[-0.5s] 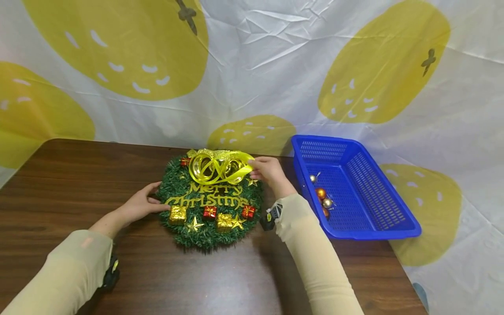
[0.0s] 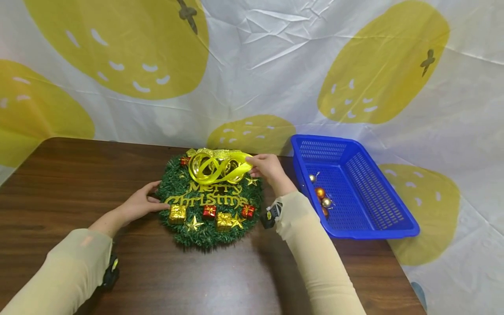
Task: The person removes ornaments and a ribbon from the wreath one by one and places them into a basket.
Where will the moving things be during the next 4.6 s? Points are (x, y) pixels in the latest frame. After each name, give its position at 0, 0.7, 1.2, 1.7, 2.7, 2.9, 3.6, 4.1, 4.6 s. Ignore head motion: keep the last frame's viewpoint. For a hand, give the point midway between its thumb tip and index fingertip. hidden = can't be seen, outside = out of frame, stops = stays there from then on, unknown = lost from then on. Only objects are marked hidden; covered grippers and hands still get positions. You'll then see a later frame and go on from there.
yellow satin ribbon: (222, 166) (223, 166) (223, 168) (228, 171) (246, 180) (252, 181) (263, 176) (276, 174) (292, 177)
right hand: (249, 160) (248, 156) (248, 162) (261, 159) (285, 154) (288, 153) (296, 149) (311, 149) (325, 153)

